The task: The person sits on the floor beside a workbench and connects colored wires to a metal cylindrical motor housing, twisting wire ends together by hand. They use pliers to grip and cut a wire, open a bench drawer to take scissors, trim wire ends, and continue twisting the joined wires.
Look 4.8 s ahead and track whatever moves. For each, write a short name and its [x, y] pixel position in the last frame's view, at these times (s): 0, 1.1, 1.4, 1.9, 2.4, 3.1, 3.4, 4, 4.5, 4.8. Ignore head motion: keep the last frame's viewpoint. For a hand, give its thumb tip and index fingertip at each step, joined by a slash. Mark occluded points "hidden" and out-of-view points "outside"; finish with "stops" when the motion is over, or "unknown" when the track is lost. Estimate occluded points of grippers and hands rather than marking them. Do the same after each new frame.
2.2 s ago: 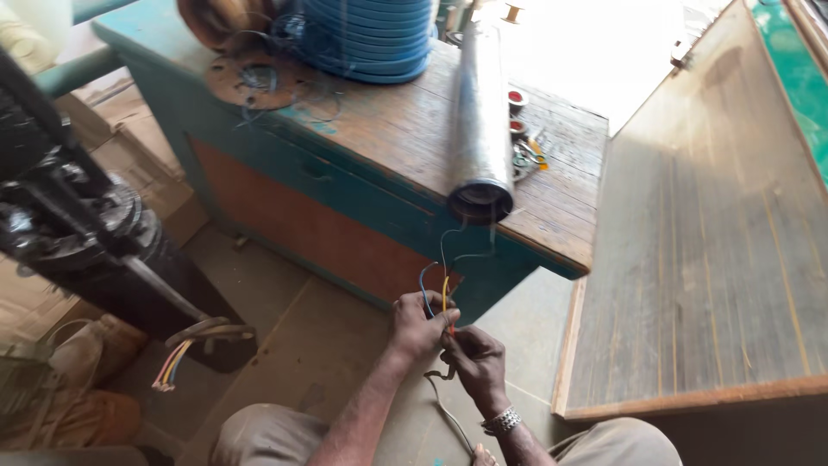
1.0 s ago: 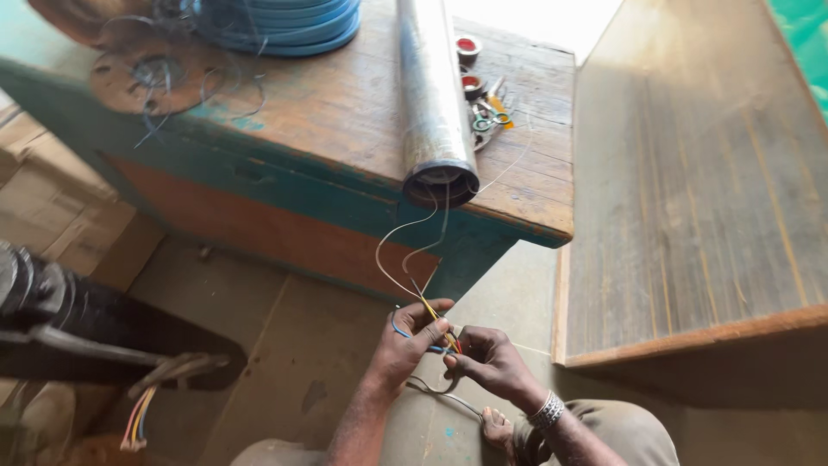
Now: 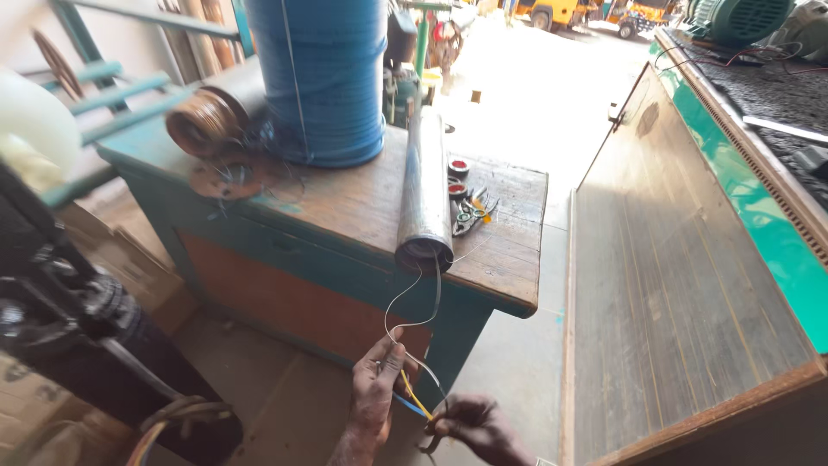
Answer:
grey cable with red, yellow and blue wires: [424, 412] [421, 415] [406, 427] [406, 429] [402, 445] [412, 446] [415, 440] [416, 421] [416, 428] [420, 430]
left hand: [403, 348]/[403, 329] [398, 369]/[397, 365] [384, 374]/[380, 358] [395, 385]/[389, 375] [386, 399]/[387, 397] [407, 398]/[412, 390] [410, 399]/[413, 395] [400, 382]/[404, 385] [413, 392]/[414, 388] [417, 387]/[417, 386]
right hand: [442, 425]/[439, 422] [427, 427]/[441, 431] [414, 433]/[428, 440] [409, 443]/[424, 443] [401, 457]/[393, 451] [412, 455]/[401, 463] [417, 435]/[403, 434] [419, 431]/[412, 433] [418, 441]/[413, 448] [422, 443]/[413, 445]

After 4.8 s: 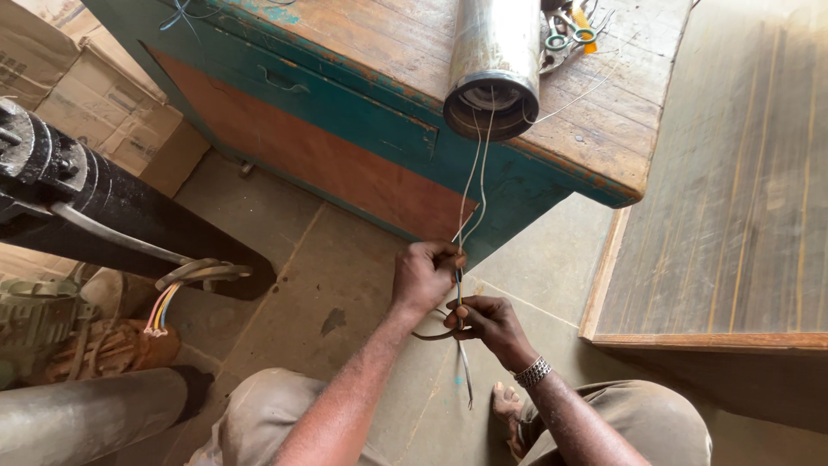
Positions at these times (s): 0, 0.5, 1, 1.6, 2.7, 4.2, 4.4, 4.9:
grey cable with red, yellow and blue wires: [459, 298] [470, 300] [468, 297] [467, 295] [468, 295] [410, 270] [414, 269] [403, 253]
green-handled wire cutters: hidden hidden hidden hidden hidden outside [629, 16] outside
red-handled pliers: [556, 56] [556, 56] [556, 56] [556, 56] [556, 56] [577, 10] [595, 18] [609, 46]
left hand: [461, 256]/[460, 255] [470, 282]/[471, 275] [468, 284]/[469, 285] [465, 285]/[468, 282] [473, 315]/[477, 312] [438, 272]/[437, 271] [435, 271]/[436, 267] [429, 256]/[433, 253]
right hand: [459, 308]/[448, 308] [466, 305]/[457, 306] [465, 303]/[455, 305] [464, 297]/[454, 302] [463, 283]/[454, 289] [624, 28]/outside [615, 80]/[646, 24] outside

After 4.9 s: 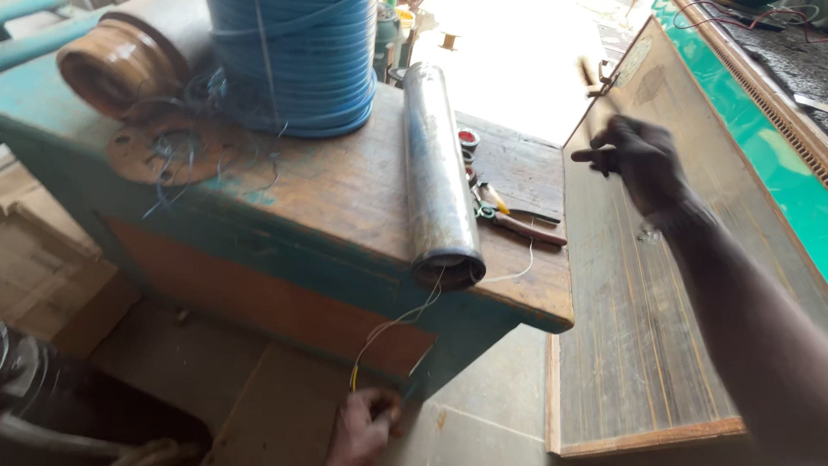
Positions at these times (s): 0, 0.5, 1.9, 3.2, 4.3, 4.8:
grey cable with red, yellow and blue wires: [367, 409] [365, 413] [375, 393] [377, 411] [398, 409] [397, 397]
green-handled wire cutters: [600, 110] [477, 420] [478, 399] [433, 431] [448, 423] [455, 404]
left hand: [394, 409]/[398, 404] [398, 404]/[402, 403] [403, 391]/[397, 383] [403, 400]/[406, 394] [448, 414]/[422, 408] [439, 385]/[407, 415]
right hand: [603, 113]/[590, 138] [472, 448]/[461, 442] [469, 410]/[459, 421] [431, 460]/[420, 430] [447, 444]/[438, 428] [451, 430]/[433, 407]

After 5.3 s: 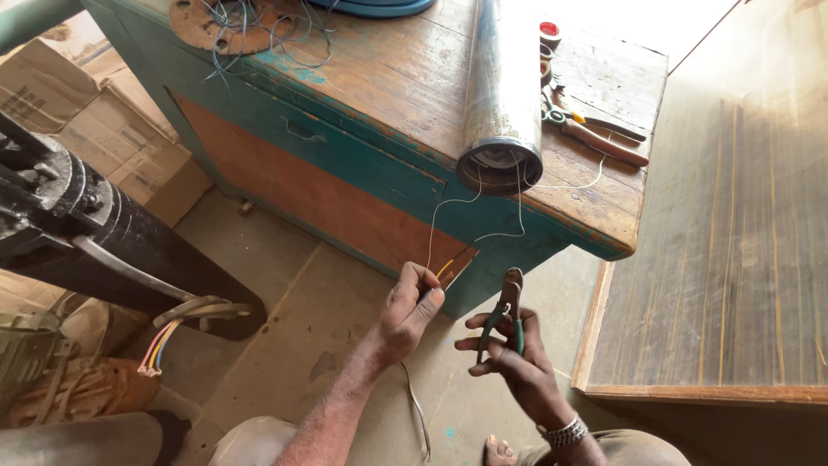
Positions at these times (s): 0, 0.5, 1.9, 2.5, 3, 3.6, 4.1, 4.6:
grey cable with red, yellow and blue wires: [427, 290] [439, 311] [429, 318] [373, 274] [423, 291] [437, 290] [447, 284] [451, 290]
green-handled wire cutters: [506, 313] [485, 338] [487, 341] [555, 374] [509, 303] outside outside outside
left hand: [438, 290]/[433, 287] [467, 336]/[472, 330] [466, 340]/[462, 336] [421, 280]/[423, 277] [443, 298]/[446, 300] [485, 287]/[465, 289] [487, 285]/[468, 288] [488, 292]/[474, 297]
right hand: [499, 344]/[497, 308] [477, 335]/[486, 339] [470, 333]/[482, 350] [519, 378]/[536, 359] [489, 316]/[496, 297] outside outside outside

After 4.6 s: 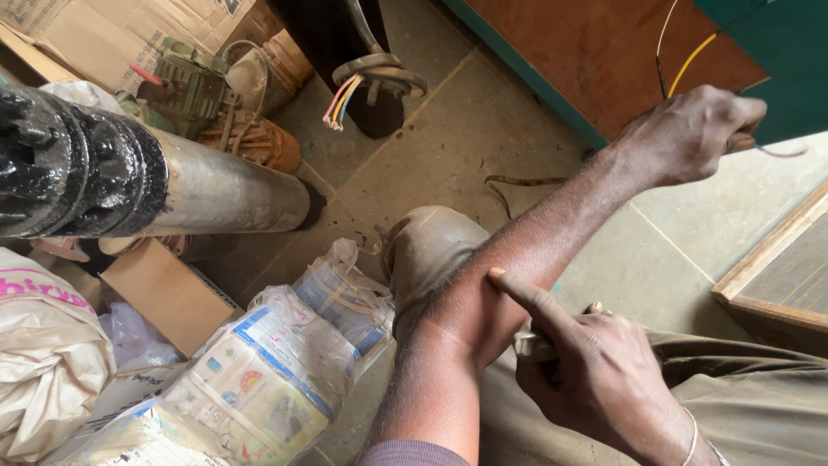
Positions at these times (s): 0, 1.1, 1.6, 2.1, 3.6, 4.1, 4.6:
grey cable with red, yellow and blue wires: [692, 119] [720, 126] [767, 177] [713, 180] [738, 177] [727, 164] [692, 161]
green-handled wire cutters: [534, 349] [795, 209] [800, 230] [767, 240] [796, 255] [748, 211] outside
left hand: [754, 133]/[728, 136] [780, 157]/[774, 142] [793, 204]/[813, 199] [736, 224]/[744, 215] [774, 231]/[783, 225] [772, 203]/[774, 200] [722, 190]/[732, 189]
right hand: [532, 364]/[501, 280] [814, 184]/[795, 158] [798, 235]/outside [725, 262]/[785, 226] [753, 273]/[794, 244] [751, 202]/[742, 189] [814, 213]/outside

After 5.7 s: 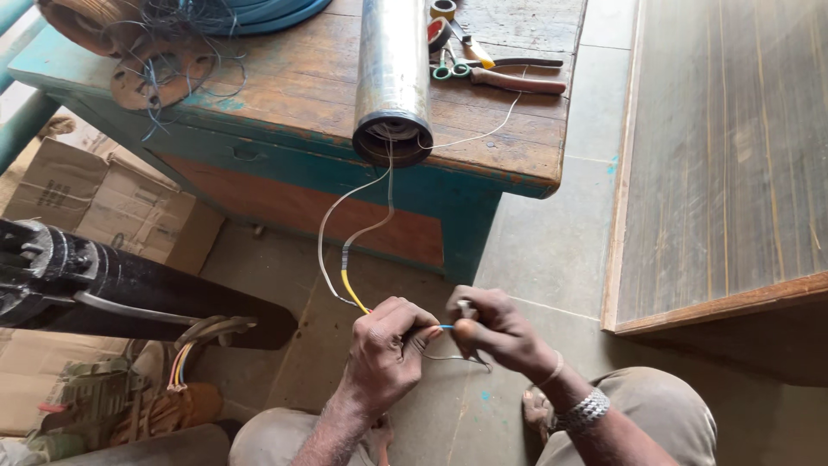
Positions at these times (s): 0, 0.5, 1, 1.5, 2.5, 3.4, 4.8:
grey cable with red, yellow and blue wires: [391, 326] [392, 324] [375, 317] [325, 315] [389, 324] [405, 331] [379, 305]
green-handled wire cutters: [467, 324] [455, 329] [497, 295] [554, 311] [489, 303] [472, 344] [521, 158]
left hand: [429, 323]/[425, 323] [428, 330]/[425, 332] [414, 309]/[409, 309] [367, 326]/[383, 313] [431, 328]/[428, 326] [441, 348]/[440, 342] [414, 296]/[412, 296]
right hand: [468, 322]/[467, 323] [439, 360]/[452, 325] [488, 300]/[490, 295] [511, 305]/[502, 304] [469, 333]/[474, 295] [444, 375]/[464, 336] [520, 144]/[508, 137]

